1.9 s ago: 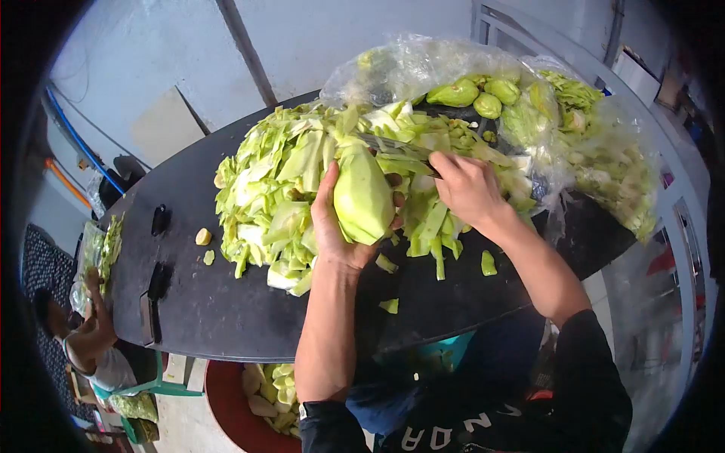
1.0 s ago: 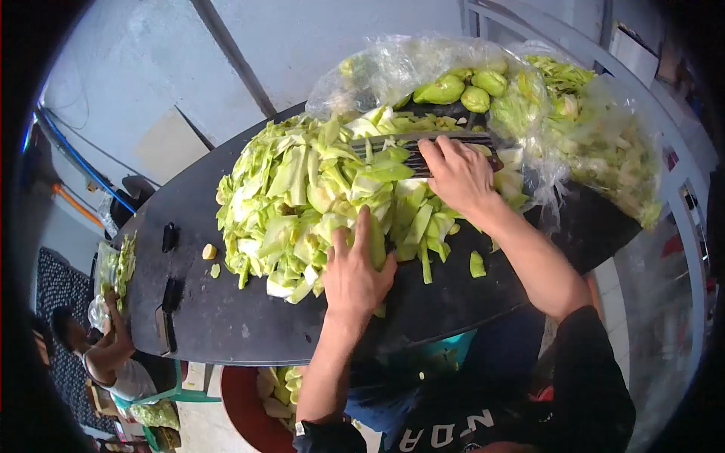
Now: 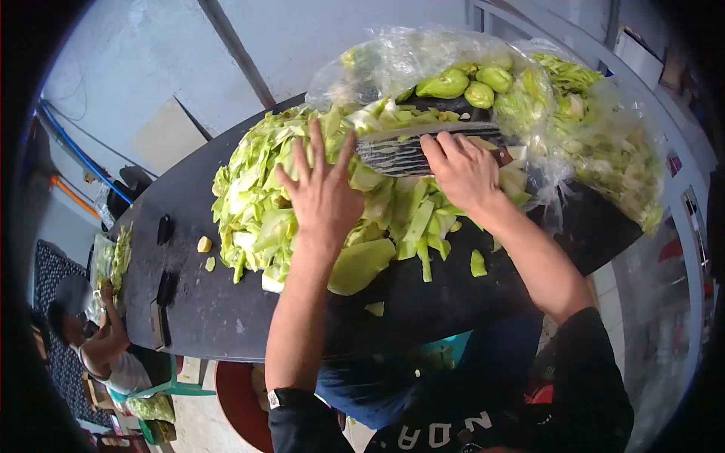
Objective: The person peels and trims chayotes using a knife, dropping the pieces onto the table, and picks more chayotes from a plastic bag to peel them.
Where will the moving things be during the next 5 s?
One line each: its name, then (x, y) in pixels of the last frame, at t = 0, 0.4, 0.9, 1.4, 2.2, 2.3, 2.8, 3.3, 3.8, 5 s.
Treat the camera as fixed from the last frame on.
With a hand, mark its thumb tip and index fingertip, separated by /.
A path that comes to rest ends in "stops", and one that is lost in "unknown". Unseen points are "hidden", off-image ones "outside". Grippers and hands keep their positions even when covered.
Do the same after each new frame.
cleaver knife with wooden handle: (417, 152) (416, 154) (408, 153) (411, 153) (437, 143) (429, 123) (369, 158) (353, 172) (358, 174) (359, 186)
peeled chayote: (361, 266) (361, 266) (361, 266) (361, 266) (347, 208) (333, 177) (315, 161) (306, 167) (308, 169) (320, 178)
left hand: (346, 194)/(359, 133) (338, 182)/(372, 131) (372, 282)/(374, 233) (335, 204)/(321, 189) (350, 191)/(343, 174) (306, 152)/(334, 140) (281, 159)/(313, 130) (276, 165)/(306, 135) (281, 160)/(307, 139) (289, 157)/(307, 147)
right hand: (436, 157)/(430, 141) (436, 157)/(427, 141) (443, 163)/(435, 146) (442, 175)/(441, 152) (439, 152)/(444, 142) (435, 148)/(443, 144) (382, 188)/(390, 184) (367, 199)/(380, 200) (375, 200)/(389, 205) (381, 213)/(383, 203)

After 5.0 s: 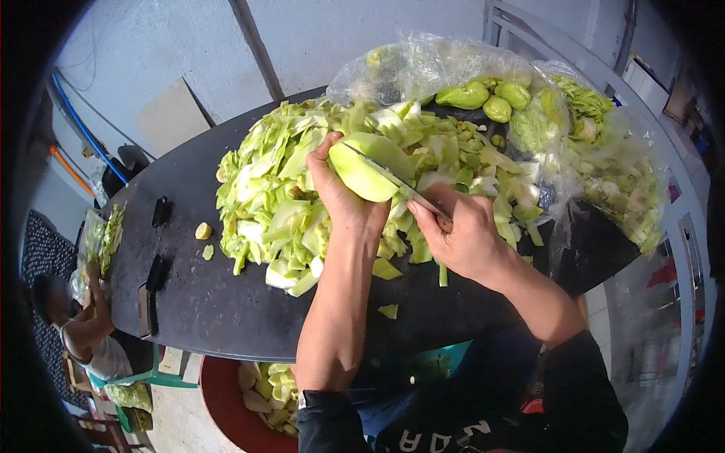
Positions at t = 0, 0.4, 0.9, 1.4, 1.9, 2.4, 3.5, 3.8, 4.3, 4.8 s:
cleaver knife with wooden handle: (397, 182) (403, 182) (467, 157) (471, 163) (474, 165) (458, 193) (435, 212) (462, 178) (476, 123) (429, 189)
peeled chayote: (369, 166) (377, 170) (415, 164) (422, 167) (428, 169) (429, 170) (390, 161) (377, 152) (353, 155) (352, 157)
peeled chayote half: hidden hidden hidden hidden hidden hidden (452, 155) (471, 126) (508, 153) (508, 153)
left hand: (320, 144)/(340, 136) (330, 143)/(349, 135) (404, 149)/(404, 133) (408, 158)/(397, 131) (423, 161)/(413, 137) (427, 160)/(416, 139) (353, 148)/(402, 138) (323, 143)/(371, 125) (313, 155)/(347, 133) (312, 154)/(344, 132)
right hand: (416, 211)/(419, 202) (414, 204)/(421, 200) (442, 203)/(450, 193) (433, 210)/(437, 190) (432, 211)/(435, 187) (436, 226)/(434, 194) (435, 200)/(439, 184) (456, 149)/(466, 153) (467, 110)/(477, 122) (437, 179)/(448, 188)

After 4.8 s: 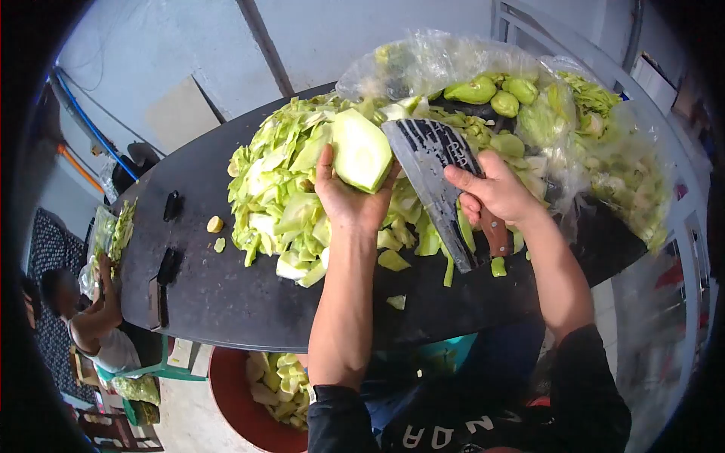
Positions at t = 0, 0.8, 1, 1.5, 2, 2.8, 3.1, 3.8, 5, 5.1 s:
cleaver knife with wooden handle: (436, 181) (388, 203) (387, 202) (397, 187) (388, 199) (389, 199) (416, 149) (441, 142) (420, 157) (411, 151)
peeled chayote: (361, 151) (348, 156) (347, 156) (341, 152) (343, 155) (343, 155) (344, 155) (351, 145) (341, 145) (340, 147)
left hand: (322, 147)/(353, 126) (333, 158)/(317, 146) (334, 158)/(317, 143) (330, 157)/(319, 145) (333, 158)/(316, 144) (333, 157)/(314, 144) (332, 154)/(311, 141) (407, 141)/(317, 125) (300, 142)/(325, 117) (291, 144)/(326, 121)
right hand: (444, 171)/(455, 181) (420, 209)/(421, 203) (420, 209)/(421, 204) (433, 195)/(432, 190) (426, 204)/(426, 201) (426, 204)/(426, 200) (444, 161)/(441, 155) (463, 156)/(462, 153) (423, 178)/(438, 192) (430, 178)/(445, 182)

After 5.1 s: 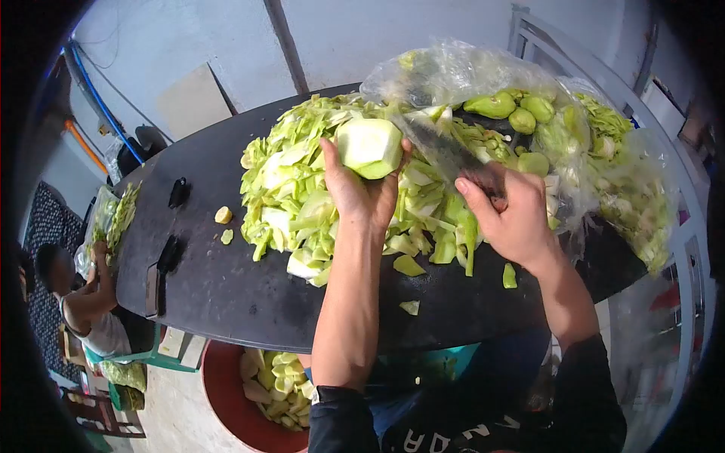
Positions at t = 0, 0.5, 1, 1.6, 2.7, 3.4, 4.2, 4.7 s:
cleaver knife with wooden handle: (447, 159) (403, 199) (396, 208) (427, 175) (463, 185) (459, 183) (450, 179) (437, 174)
peeled chayote: (369, 147) (368, 154) (378, 163) (376, 162) (418, 169) (415, 167) (403, 166) (378, 148)
left hand: (321, 139)/(356, 120) (318, 134)/(380, 137) (340, 140)/(379, 139) (344, 138)/(380, 130) (383, 143)/(411, 138) (391, 140)/(410, 128) (367, 129)/(406, 125) (384, 132)/(377, 126)
right hand: (463, 186)/(477, 192) (448, 201)/(444, 196) (440, 206)/(435, 202) (466, 190)/(467, 187) (462, 197)/(477, 213) (456, 194)/(470, 206) (447, 186)/(461, 197) (440, 186)/(457, 197)

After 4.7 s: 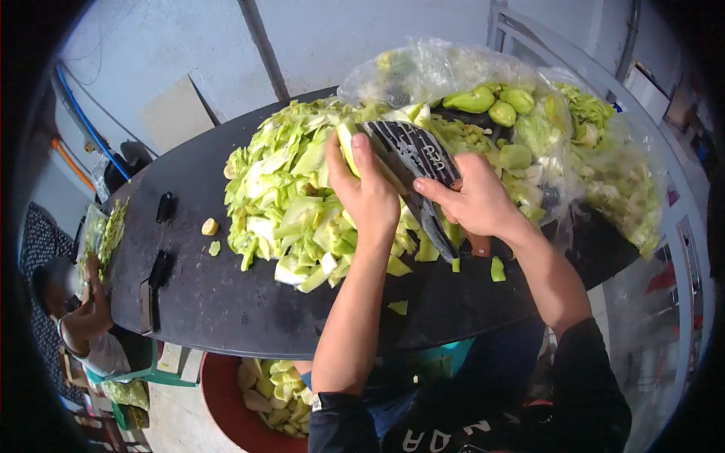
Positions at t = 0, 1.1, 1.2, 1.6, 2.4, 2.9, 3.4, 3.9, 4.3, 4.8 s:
cleaver knife with wooden handle: (415, 172) (358, 213) (354, 210) (349, 181) (419, 164) (426, 172) (422, 168) (427, 164) (424, 163) (418, 156)
peeled chayote: (353, 151) (314, 168) (316, 167) (327, 165) (343, 164) (356, 166) (376, 171) (387, 173) (390, 172) (370, 155)
left hand: (358, 135)/(351, 129) (265, 179)/(288, 145) (268, 180)/(292, 145) (275, 167)/(307, 134) (297, 144)/(341, 123) (313, 140)/(355, 125) (336, 140)/(372, 130) (355, 141)/(389, 137) (363, 142)/(379, 142) (379, 140)/(362, 132)
right hand: (418, 184)/(435, 194) (391, 230)/(394, 221) (389, 226)/(392, 218) (389, 202)/(388, 196) (425, 169)/(438, 181) (429, 179)/(447, 188) (423, 179)/(442, 189) (418, 179)/(436, 185) stops

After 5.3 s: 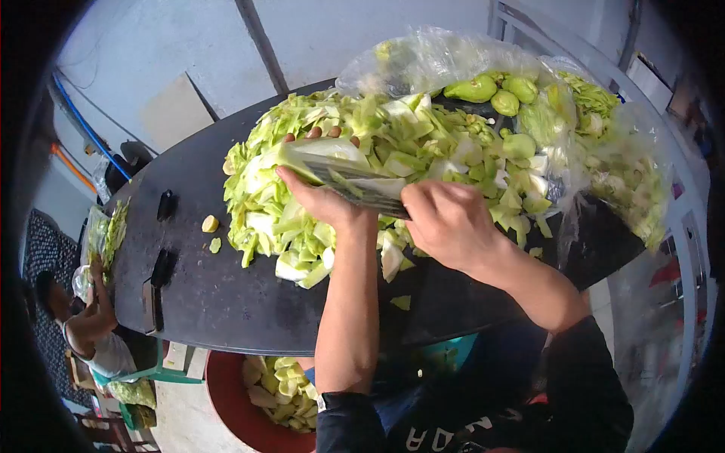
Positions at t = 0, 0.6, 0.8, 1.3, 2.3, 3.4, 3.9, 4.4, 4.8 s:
cleaver knife with wooden handle: (365, 190) (363, 213) (365, 213) (355, 204) (381, 149) (420, 156) (418, 162) (423, 155) (454, 141)
peeled chayote: (323, 159) (318, 164) (319, 163) (325, 160) (346, 160) (349, 158) (367, 163) (375, 159) (359, 143)
left hand: (274, 170)/(292, 136) (265, 180)/(285, 138) (267, 181)/(288, 138) (273, 177)/(294, 138) (296, 136)/(333, 111) (303, 131)/(347, 113) (320, 133)/(362, 117) (347, 131)/(363, 120) (392, 142)/(365, 126)
right hand: (414, 206)/(418, 203) (408, 226)/(416, 222) (406, 227)/(416, 222) (397, 218)/(403, 211) (405, 175)/(413, 170) (424, 165)/(442, 174) (418, 177)/(440, 186) (425, 167)/(446, 175) (460, 151)/(466, 163)

